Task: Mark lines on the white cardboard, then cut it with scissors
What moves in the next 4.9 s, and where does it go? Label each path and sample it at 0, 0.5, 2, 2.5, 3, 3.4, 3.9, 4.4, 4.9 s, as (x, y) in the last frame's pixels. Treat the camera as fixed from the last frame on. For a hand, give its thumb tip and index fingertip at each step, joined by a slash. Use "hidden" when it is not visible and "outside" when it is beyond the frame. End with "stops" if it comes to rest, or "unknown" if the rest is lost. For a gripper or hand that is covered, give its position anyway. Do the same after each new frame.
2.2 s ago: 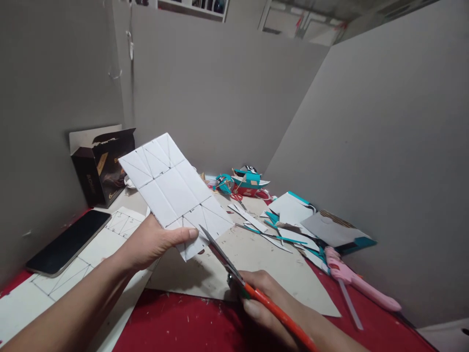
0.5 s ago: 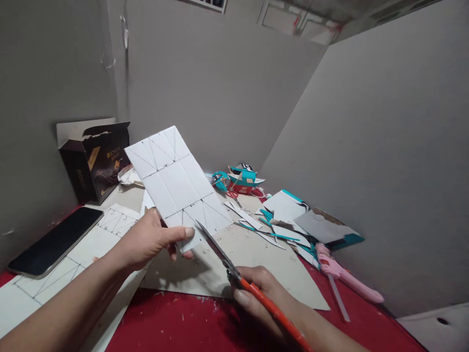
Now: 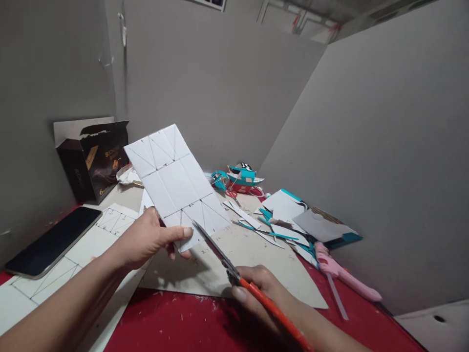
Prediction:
white and teal marked cardboard: (176, 187) (175, 188) (184, 187) (189, 193) (187, 191) (189, 198) (193, 197) (190, 197) (146, 170)
left hand: (199, 233)/(192, 232) (198, 234)/(195, 231) (198, 227)/(194, 232) (207, 237)/(207, 236) (204, 230)/(200, 236) (207, 237)/(199, 246) (206, 238)/(201, 242) (202, 233)/(199, 239) (173, 197)/(166, 208)
right hand: (231, 288)/(244, 308) (231, 291)/(241, 305) (231, 293)/(238, 306) (232, 291)/(241, 306) (231, 292)/(241, 307) (232, 293)/(241, 306) (231, 292)/(246, 307) (234, 291)/(248, 306) (227, 288)/(244, 295)

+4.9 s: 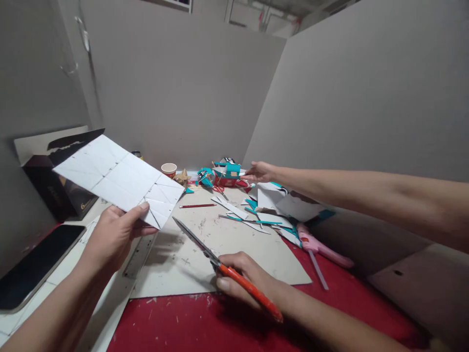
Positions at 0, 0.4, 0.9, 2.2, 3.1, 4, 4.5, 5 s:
white and teal marked cardboard: (123, 181) (136, 189) (140, 192) (151, 196) (163, 199) (164, 199) (168, 210) (169, 216)
scissors with orange and green handles: (217, 264) (220, 241) (203, 207) (211, 207) (211, 201) (213, 233) (207, 236) (209, 238)
small teal cardboard triangle: hidden hidden hidden (187, 229) (182, 214) (166, 208) (171, 214) (171, 218)
left hand: (155, 204)/(150, 216) (165, 211)/(162, 217) (175, 219)/(170, 226) (177, 225)/(174, 239) (181, 231)/(180, 228) (157, 211)/(158, 225) (163, 212)/(167, 218) (162, 222)/(157, 232)
right hand: (216, 285)/(234, 288) (207, 265)/(223, 262) (177, 223)/(194, 221) (189, 224)/(200, 222) (192, 211)/(189, 221) (214, 249)/(227, 239) stops

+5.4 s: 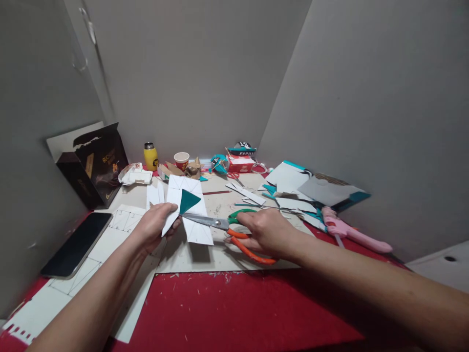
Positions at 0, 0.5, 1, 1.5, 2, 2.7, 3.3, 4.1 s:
white and teal marked cardboard: (187, 200) (172, 186) (180, 185) (186, 194) (140, 169) (138, 165) (151, 168) (156, 170)
scissors with orange and green handles: (226, 226) (236, 211) (227, 185) (221, 193) (228, 192) (205, 223) (210, 227) (210, 228)
small teal cardboard triangle: (188, 200) (169, 179) (176, 179) (205, 267) stops
left hand: (181, 202)/(180, 217) (174, 194)/(177, 202) (185, 209)/(181, 215) (192, 208)/(190, 210) (150, 180)/(151, 182) (153, 181)/(155, 180) (162, 185)/(165, 182) (167, 186)/(171, 187)
right hand: (229, 237)/(243, 231) (228, 224)/(247, 226) (212, 194)/(219, 196) (204, 210)/(215, 204) (213, 207)/(224, 211) (203, 238)/(219, 240) (206, 239)/(222, 243) (207, 241)/(223, 245)

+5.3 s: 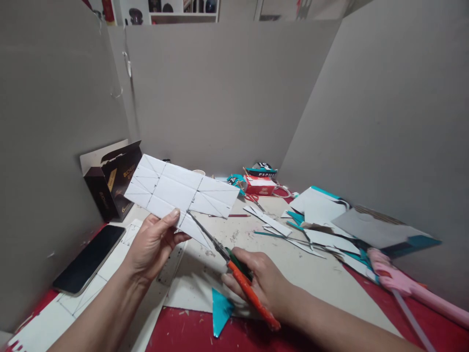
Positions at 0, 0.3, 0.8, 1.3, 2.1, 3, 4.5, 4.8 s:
white and teal marked cardboard: (178, 192) (179, 192) (183, 193) (188, 198) (176, 189) (182, 196) (170, 185) (167, 186)
scissors with orange and green handles: (226, 257) (227, 258) (229, 259) (232, 259) (236, 237) (232, 247) (232, 247) (228, 253)
left hand: (185, 211)/(185, 211) (185, 214)/(182, 218) (183, 215)/(181, 214) (181, 221)/(177, 216) (169, 212)/(160, 208) (171, 215)/(171, 208) (165, 208)/(161, 199) (168, 213)/(160, 209)
right hand: (226, 276)/(245, 279) (222, 273)/(246, 277) (222, 273)/(246, 278) (224, 271)/(247, 276) (230, 250)/(247, 250) (228, 266)/(247, 262) (228, 269)/(249, 268) (225, 270)/(246, 272)

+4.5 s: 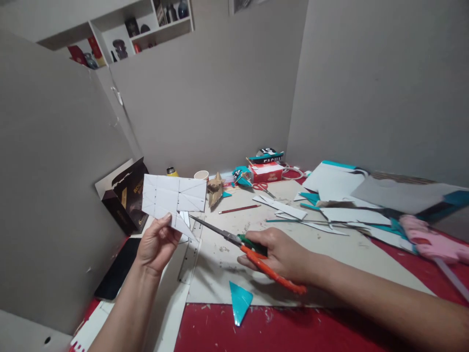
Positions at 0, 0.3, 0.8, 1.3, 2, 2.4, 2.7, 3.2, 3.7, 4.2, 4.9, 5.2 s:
white and teal marked cardboard: (172, 197) (170, 198) (137, 256) (182, 263) (188, 209) (157, 204) (153, 209) (165, 213) (166, 213) (168, 213) stops
scissors with orange and green handles: (240, 242) (237, 249) (242, 255) (248, 234) (261, 214) (236, 254) (237, 248) (236, 251) (235, 251) (237, 248) stops
left hand: (172, 218)/(167, 210) (175, 222)/(167, 219) (154, 208)/(155, 219) (198, 224)/(201, 223) (204, 222)/(200, 216) (176, 212)/(168, 206) (175, 212)/(161, 202) (186, 215)/(172, 203) (187, 217)/(171, 202) (188, 216)/(172, 204) (185, 219)/(175, 210) (185, 221)/(176, 210)
right hand: (239, 265)/(260, 261) (237, 266)/(257, 265) (239, 275)/(261, 271) (233, 273)/(237, 258) (243, 234)/(253, 234) (234, 275)/(250, 267) (235, 268)/(250, 261) (234, 269)/(253, 265) (235, 268)/(255, 268) (234, 265)/(257, 266) (234, 263)/(253, 261) (235, 263)/(254, 260)

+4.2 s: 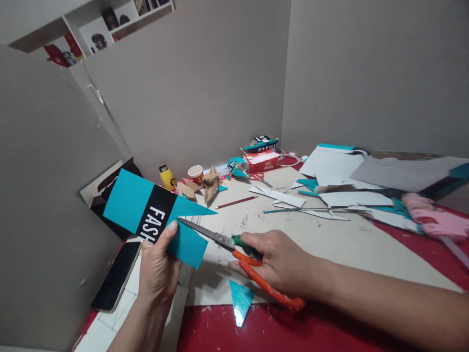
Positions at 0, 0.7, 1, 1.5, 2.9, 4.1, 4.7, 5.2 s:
white and teal marked cardboard: (155, 216) (157, 216) (159, 216) (162, 217) (152, 214) (217, 242) stops
scissors with orange and green handles: (232, 245) (231, 243) (231, 242) (231, 247) (234, 227) (244, 213) (251, 221) (255, 219)
left hand: (176, 217)/(160, 205) (174, 220)/(165, 211) (174, 222)/(166, 211) (175, 221)/(173, 212) (162, 221)/(159, 214) (229, 249)/(234, 251) (228, 248)/(233, 242) (228, 247)/(229, 228)
right hand: (230, 264)/(254, 263) (230, 261)/(250, 257) (231, 262)/(251, 256) (229, 264)/(252, 262) (231, 242)/(250, 243) (231, 257)/(231, 258) (229, 263)/(244, 245) (229, 261)/(239, 241)

